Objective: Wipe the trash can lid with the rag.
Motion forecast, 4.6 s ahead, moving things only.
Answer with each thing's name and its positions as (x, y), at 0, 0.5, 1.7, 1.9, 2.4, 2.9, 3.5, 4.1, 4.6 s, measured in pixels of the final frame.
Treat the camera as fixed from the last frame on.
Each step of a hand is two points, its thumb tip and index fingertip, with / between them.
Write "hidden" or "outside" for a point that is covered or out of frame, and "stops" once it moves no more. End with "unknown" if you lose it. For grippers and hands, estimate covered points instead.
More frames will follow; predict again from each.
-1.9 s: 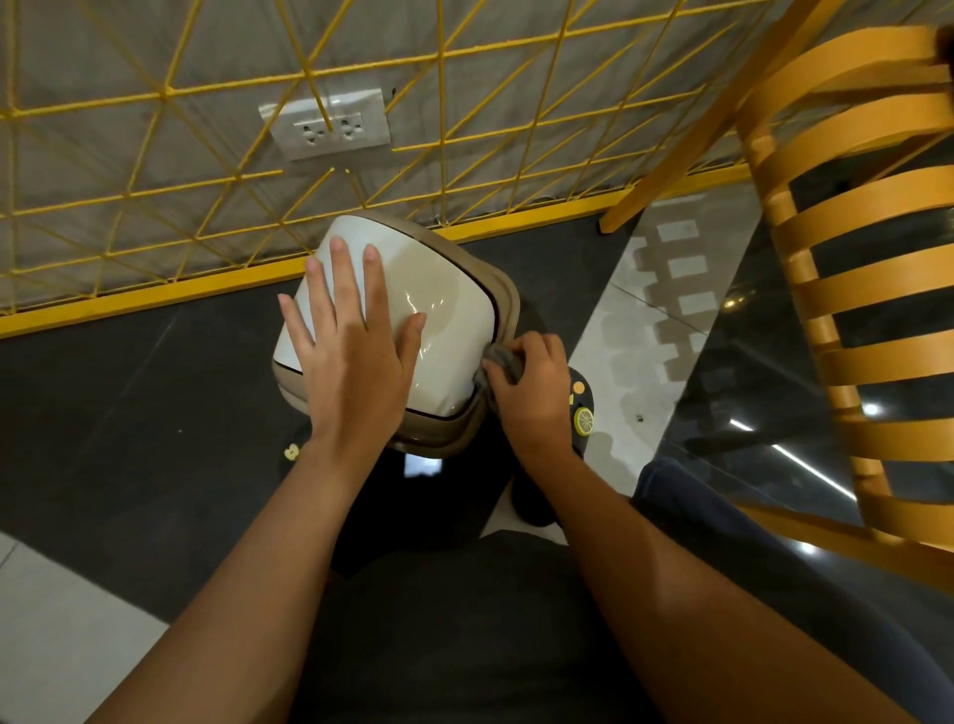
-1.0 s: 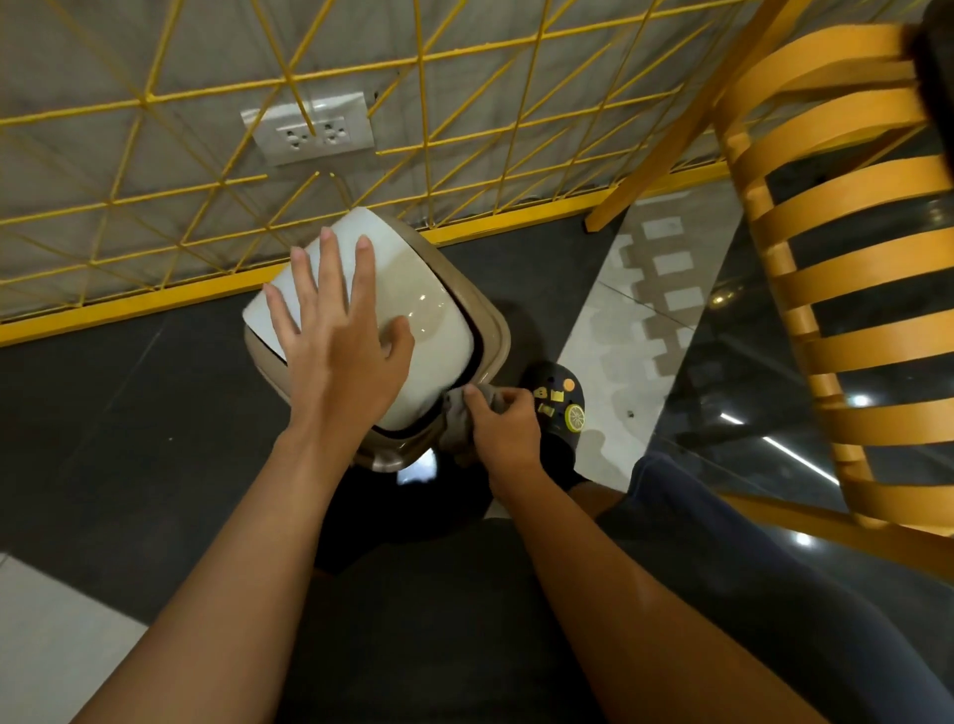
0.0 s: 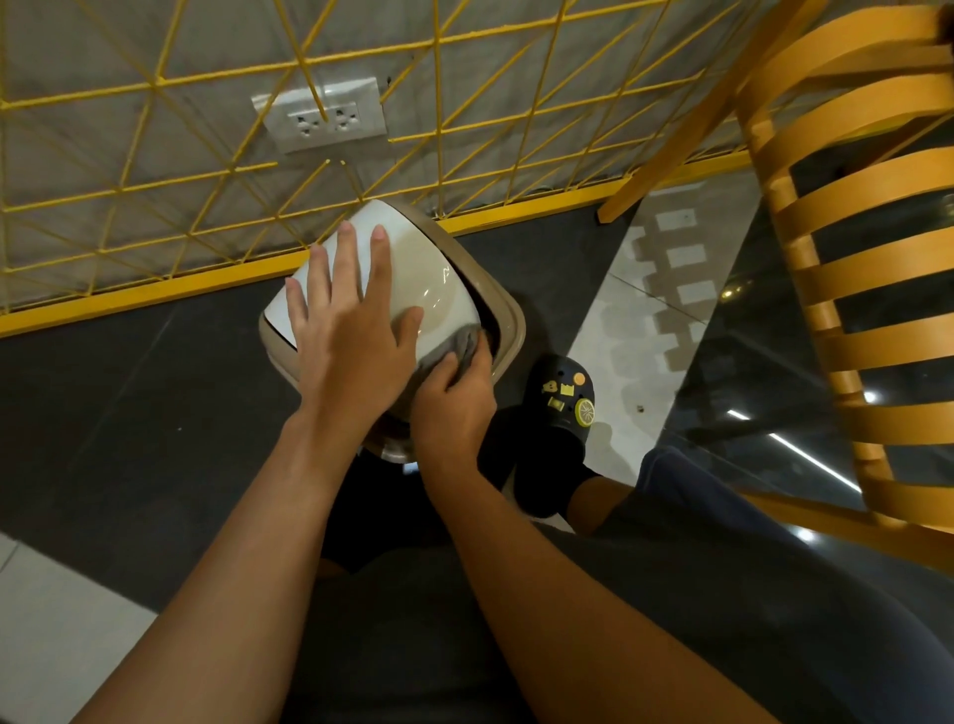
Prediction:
gray rag: (453, 352) (433, 405) (463, 253) (491, 276) (479, 359) (523, 369) (478, 368) (474, 359) (473, 360)
small trash can with white swing lid: (392, 321) (391, 321) (391, 322) (390, 322) (346, 341) (339, 351) stops
left hand: (410, 309)/(374, 226) (407, 307)/(373, 224) (416, 311)/(377, 223) (417, 307)/(378, 221) (422, 297)/(397, 222) (439, 350)/(401, 232) (434, 364)/(393, 235) stops
right hand: (452, 350)/(481, 324) (437, 400)/(432, 388) (464, 244)/(466, 216) (504, 263)/(502, 248) (493, 352)/(489, 342) (531, 343)/(520, 348) (461, 373)/(480, 362) (460, 361)/(473, 349) (460, 364)/(474, 350)

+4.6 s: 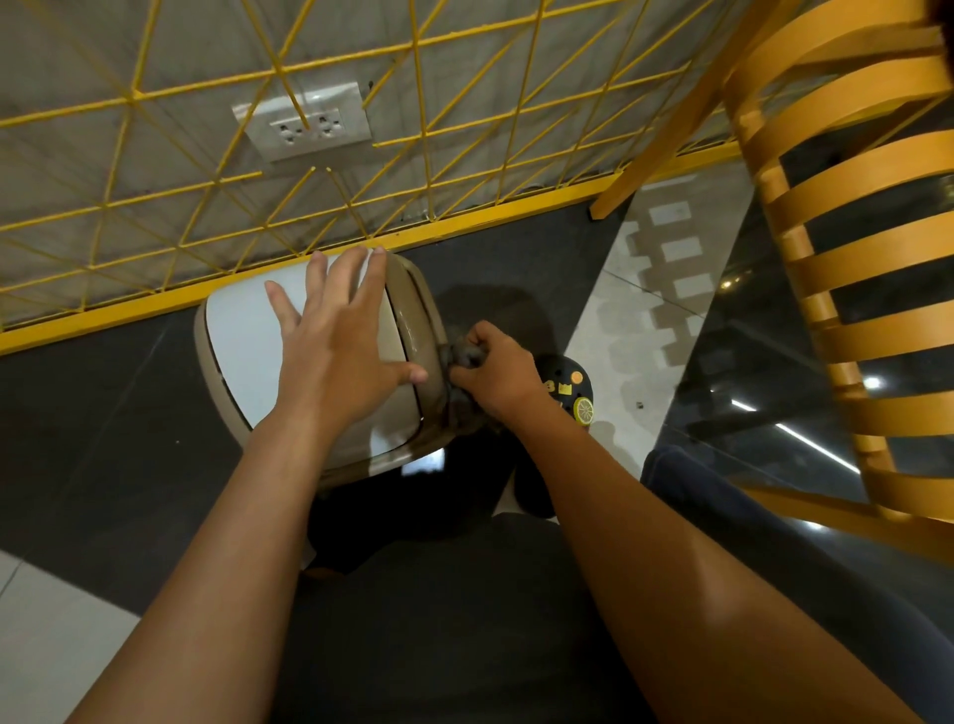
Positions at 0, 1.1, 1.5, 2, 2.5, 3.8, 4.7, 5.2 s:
gray rag: (465, 364) (470, 395) (479, 385) (464, 303) (471, 383) (463, 328) (437, 294) (408, 342)
small trash can with white swing lid: (325, 364) (325, 367) (347, 369) (344, 367) (340, 368) (336, 377) (336, 384) (305, 400)
left hand: (423, 368)/(378, 241) (411, 327)/(392, 251) (440, 366)/(426, 264) (440, 363)/(425, 261) (430, 373)/(430, 269) (435, 377)/(406, 278) (443, 392)/(411, 293) (442, 397)/(371, 247)
right hand: (453, 369)/(466, 354) (456, 385)/(477, 367) (460, 392)/(478, 378) (459, 292)/(468, 282) (454, 366)/(455, 358) (449, 320)/(462, 324) (418, 308)/(437, 322) (376, 353)/(392, 350)

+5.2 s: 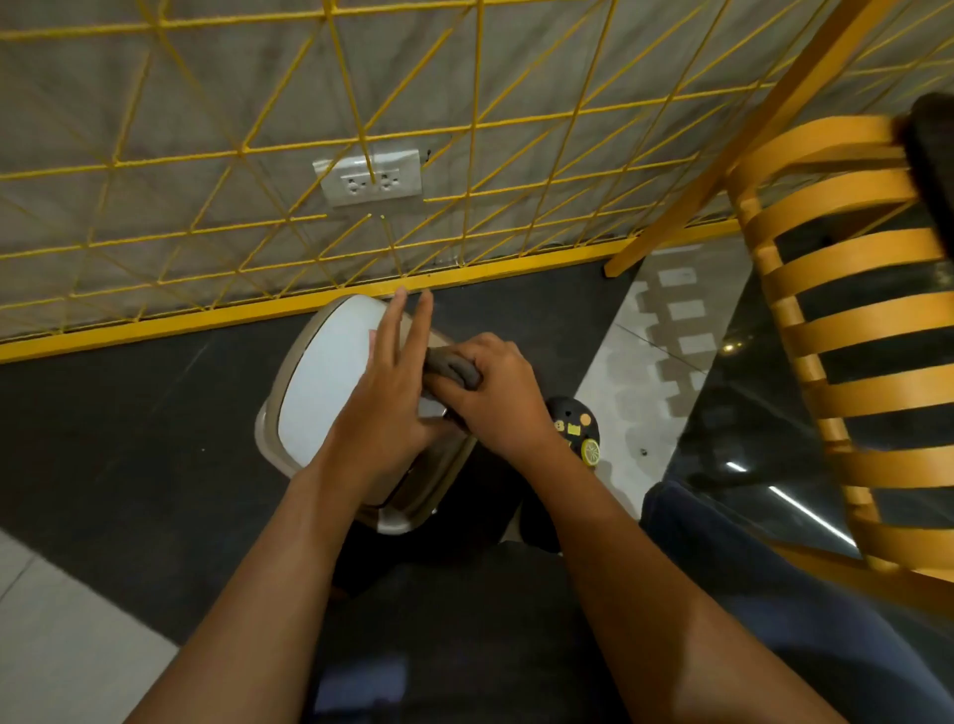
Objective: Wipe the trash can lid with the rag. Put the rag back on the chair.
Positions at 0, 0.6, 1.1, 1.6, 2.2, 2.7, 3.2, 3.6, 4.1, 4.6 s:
gray rag: (450, 367) (334, 355) (405, 354) (225, 360) (287, 380) (314, 390) (569, 345) outside outside outside
small trash can with white swing lid: (367, 406) (379, 416) (364, 409) (375, 410) (416, 372) (431, 364) (445, 339) (445, 339) (445, 339) hidden
left hand: (476, 417)/(431, 285) (371, 359)/(333, 330) (415, 353)/(375, 310) (219, 331)/(228, 323) (286, 355)/(300, 349) (316, 360)/(336, 361) (587, 326)/(574, 314) outside outside outside
right hand: (423, 374)/(434, 373) (465, 362)/(463, 347) (408, 441)/(460, 353) (428, 444)/(466, 409) (486, 363)/(476, 319) (499, 336)/(500, 299) (583, 323)/(555, 324) outside outside outside

